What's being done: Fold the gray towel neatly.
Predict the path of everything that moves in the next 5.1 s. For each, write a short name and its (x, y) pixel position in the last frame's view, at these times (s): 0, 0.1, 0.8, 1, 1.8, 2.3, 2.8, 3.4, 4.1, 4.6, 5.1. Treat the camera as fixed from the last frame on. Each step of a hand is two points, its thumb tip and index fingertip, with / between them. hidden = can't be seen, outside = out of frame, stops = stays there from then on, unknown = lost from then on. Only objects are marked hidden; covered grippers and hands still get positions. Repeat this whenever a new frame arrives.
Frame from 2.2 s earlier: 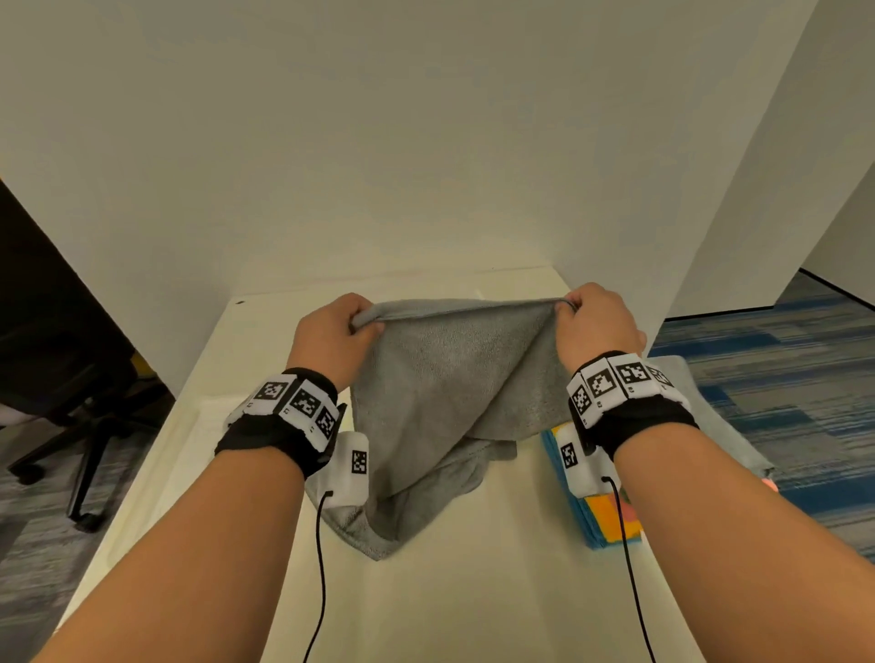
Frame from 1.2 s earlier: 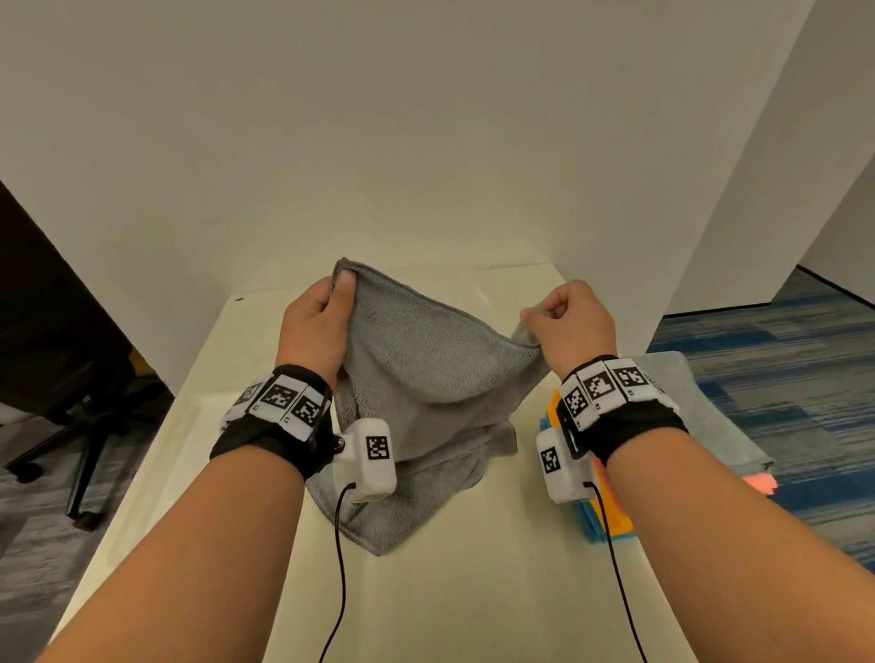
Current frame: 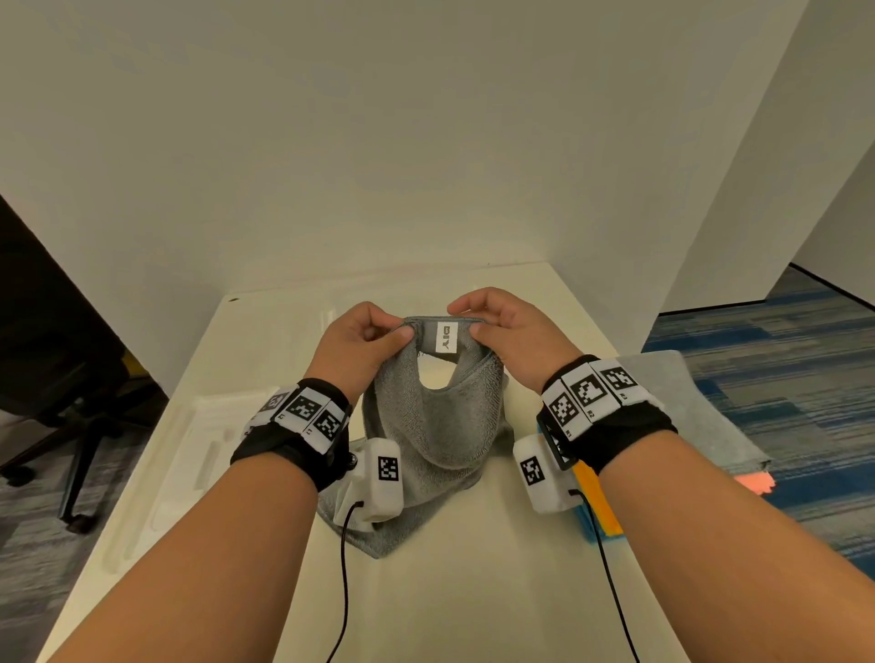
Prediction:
gray towel: (440, 407) (438, 405) (404, 374) (410, 362) (449, 350) (455, 372) (443, 370) (451, 396) (441, 365) (422, 367) (398, 362)
left hand: (408, 332)/(398, 332) (402, 324)/(391, 319) (333, 271)/(340, 258) (335, 257)/(343, 244) (360, 248)/(359, 230) (390, 288)/(390, 259) (389, 265)/(372, 284) (422, 269)/(413, 252) (412, 265)/(419, 239) (395, 236)/(392, 248) (379, 221)/(359, 249)
right hand: (472, 330)/(451, 314) (483, 325)/(457, 320) (476, 315)/(480, 313) (490, 290)/(499, 295) (563, 241)/(546, 230) (571, 256)/(556, 246) (533, 266)/(539, 247) (421, 323)/(449, 311) (476, 311)/(478, 300) (453, 343)/(449, 329) (424, 373)/(422, 376)

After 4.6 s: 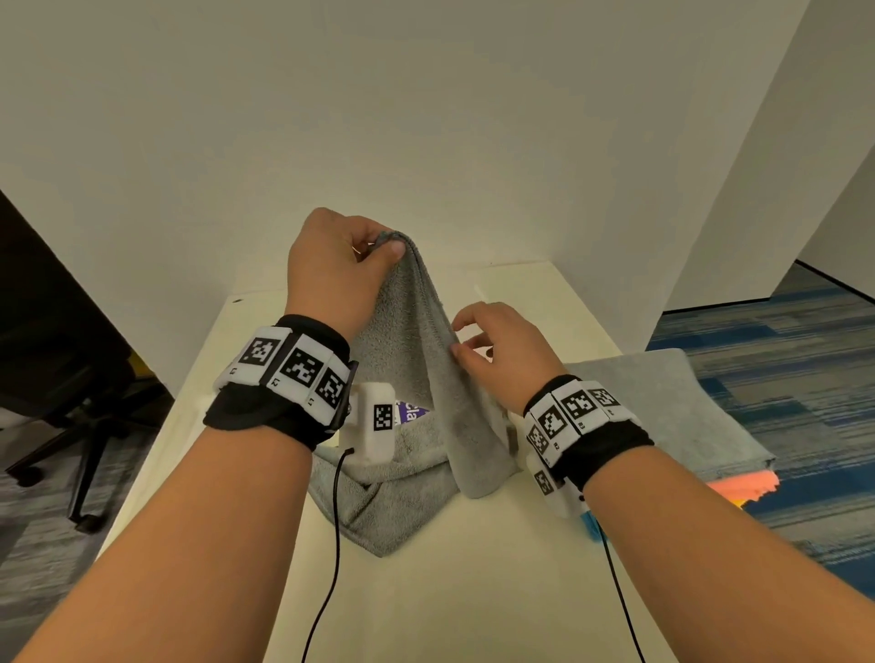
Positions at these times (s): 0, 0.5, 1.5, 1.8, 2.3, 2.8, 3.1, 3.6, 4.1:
gray towel: (424, 366) (400, 362) (388, 294) (378, 301) (398, 373) (433, 387) (447, 378) (441, 388) (443, 399)
left hand: (396, 236)/(393, 248) (380, 221)/(361, 250) (368, 130)/(352, 178) (320, 146)/(305, 193) (234, 301)/(238, 338) (279, 333)/(292, 318) (293, 342)/(307, 334) (274, 352)/(305, 350) (368, 350)/(375, 334)
right hand: (454, 342)/(450, 328) (426, 372)/(424, 376) (433, 435)/(448, 423) (463, 420)/(482, 430) (532, 346)/(530, 348) (571, 313)/(591, 338) (602, 306)/(593, 327) (597, 304)/(606, 315) (528, 312)/(537, 302)

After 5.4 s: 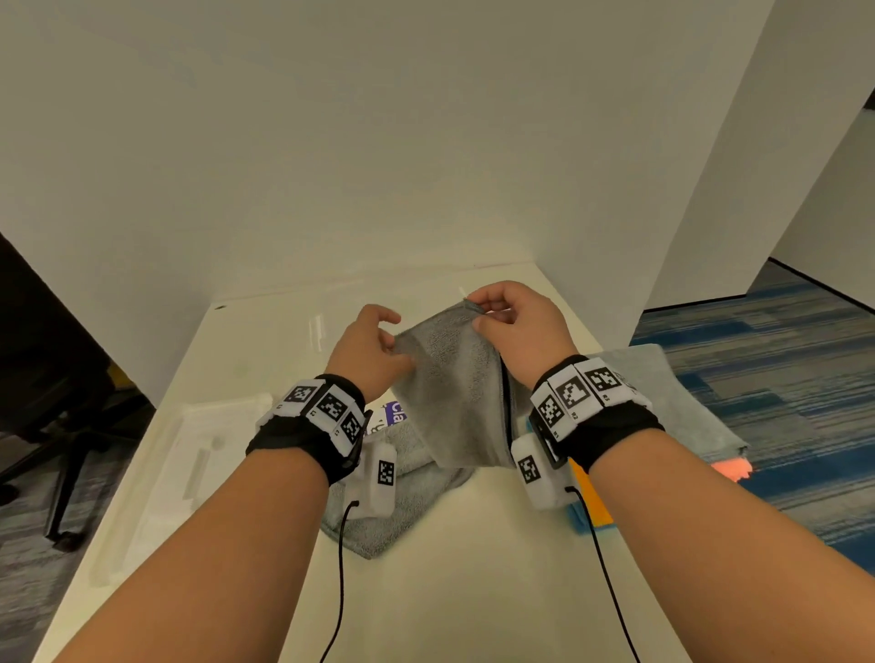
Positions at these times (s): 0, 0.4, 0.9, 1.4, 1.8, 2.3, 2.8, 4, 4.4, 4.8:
gray towel: (455, 387) (509, 361) (573, 380) (599, 413) (596, 404) (605, 391) (613, 396) (655, 394) stops
gray towel: (403, 495) (403, 495) (403, 495) (403, 495) (403, 495) (403, 495) (403, 495) (497, 433) (389, 443) (344, 433)
left hand: (410, 358)/(400, 320) (460, 377)/(455, 365) (531, 338)/(528, 343) (576, 384)/(566, 389) (571, 389)/(564, 380) (589, 407)/(576, 398) (597, 421)/(570, 391) (450, 446)/(422, 417) (368, 476)/(345, 466) (329, 481)/(303, 446)
right hand: (476, 320)/(468, 301) (541, 301)/(538, 281) (672, 309)/(653, 303) (653, 371)/(686, 357) (654, 366)/(663, 375) (673, 358)/(680, 369) (703, 402)/(713, 415) (537, 371)/(543, 349) (453, 412)/(455, 396) (422, 467)/(434, 457)

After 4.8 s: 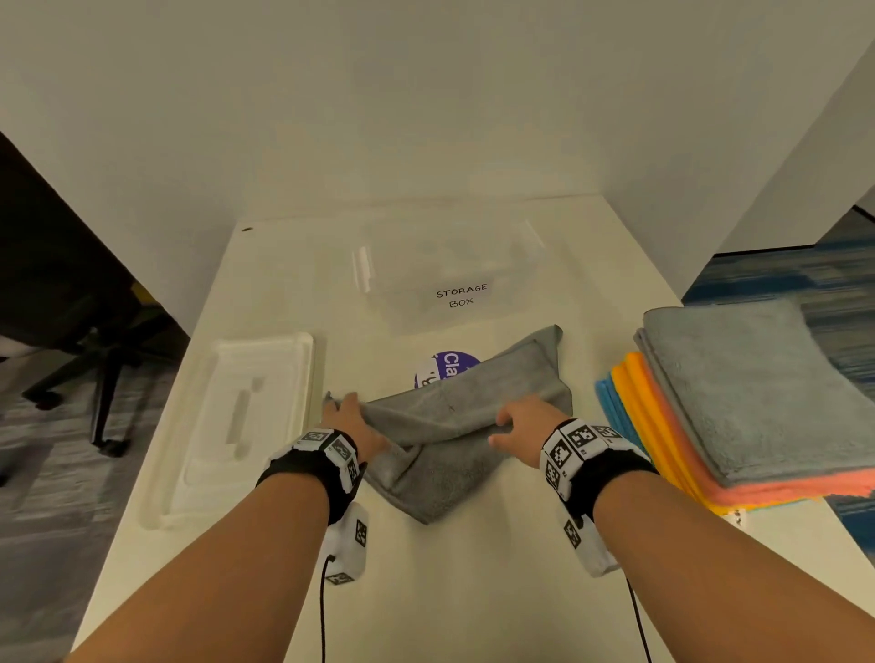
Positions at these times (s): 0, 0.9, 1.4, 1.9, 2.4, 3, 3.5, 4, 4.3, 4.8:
gray towel: (448, 428) (454, 412) (513, 389) (573, 354) (544, 310) (555, 361) (607, 387) (620, 394) (579, 358) (563, 327)
left hand: (382, 437)/(351, 395) (403, 315)/(398, 301) (517, 258)/(520, 245) (560, 112)/(572, 86) (395, 29)/(395, 58) (450, 151)/(439, 164) (548, 266)/(549, 268) (567, 265)/(566, 255) (510, 205)/(505, 210) (432, 154)/(427, 170)
right hand: (490, 435)/(500, 422) (489, 363)/(493, 354) (511, 306)/(511, 279) (544, 320)/(563, 316) (662, 276)/(639, 281) (658, 244)/(683, 231) (628, 256)/(640, 227) (606, 272)/(610, 237) (635, 282)/(610, 273) (673, 212)/(663, 211)

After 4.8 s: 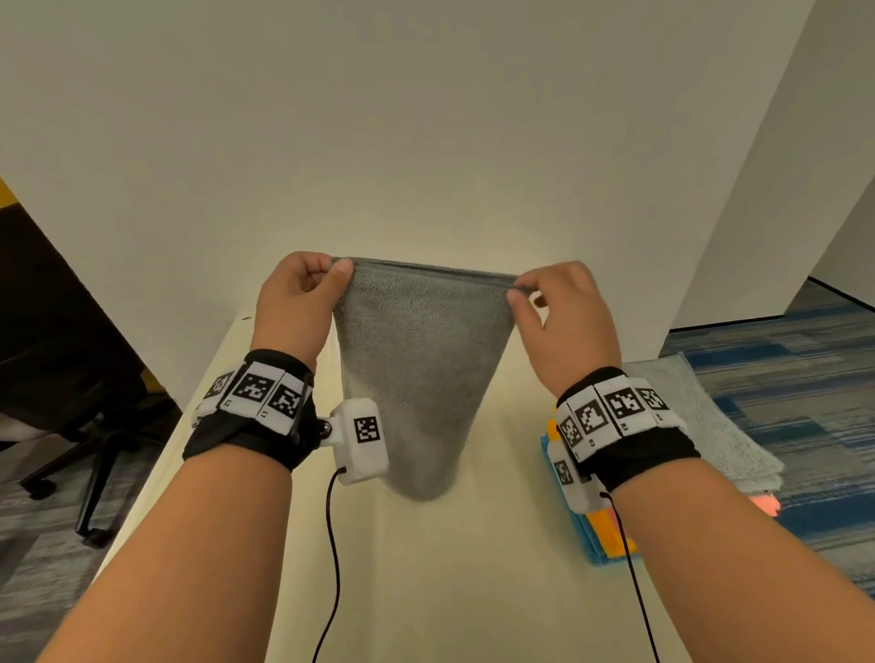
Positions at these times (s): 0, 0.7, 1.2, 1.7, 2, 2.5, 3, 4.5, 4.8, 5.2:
gray towel: (421, 366) (445, 436) (449, 390) (419, 371) (405, 375) (397, 385) (394, 405) (411, 393) (418, 405) (429, 423)
left hand: (346, 258)/(339, 268) (410, 284)/(424, 277) (429, 283)/(434, 260) (322, 248)/(327, 242) (267, 259)/(273, 256) (226, 312)/(240, 314) (216, 357)/(238, 367) (233, 367)/(245, 394) (246, 362)/(259, 400) (332, 338)/(336, 366)
right hand: (516, 289)/(514, 288) (471, 315)/(479, 294) (477, 334)/(481, 316) (512, 381)/(511, 361) (535, 386)/(524, 376) (550, 360)/(546, 350) (532, 341)/(530, 338) (554, 318)/(558, 327) (550, 321)/(553, 313) (518, 328)/(514, 341)

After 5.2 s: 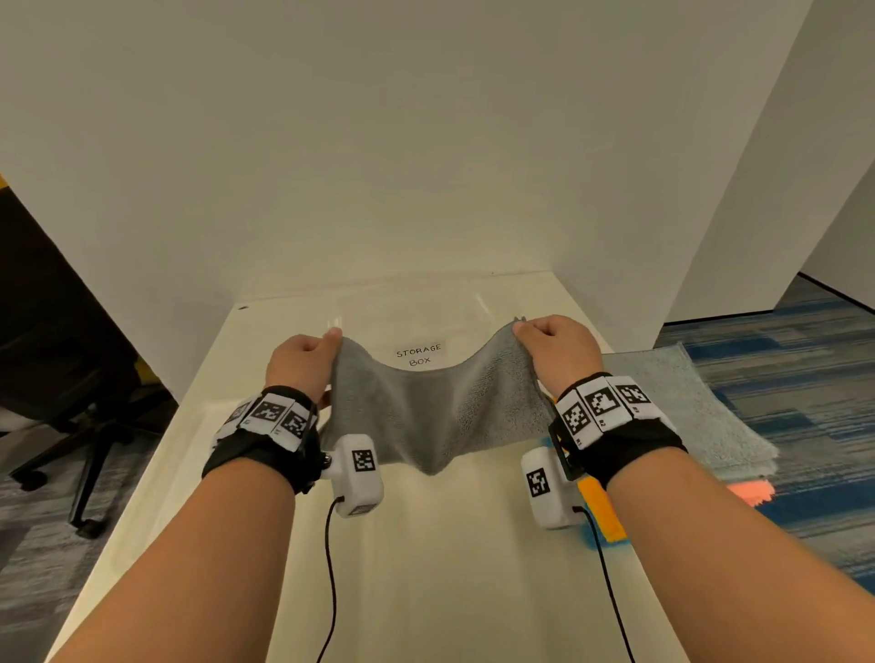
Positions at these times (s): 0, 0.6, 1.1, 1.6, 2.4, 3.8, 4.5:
gray towel: (433, 410) (470, 400) (468, 406) (471, 410) (424, 388) (392, 366) (410, 425)
left hand: (336, 325)/(340, 353) (450, 334)/(449, 344) (444, 317)/(462, 341) (457, 360)/(443, 330) (411, 314)/(414, 320) (324, 277)/(330, 291) (437, 346)/(436, 348)
right hand: (522, 317)/(518, 330) (466, 324)/(469, 333) (470, 321)/(471, 342) (468, 342)/(456, 331) (458, 417)/(478, 410) (482, 396)/(483, 386) (441, 380)/(457, 316)

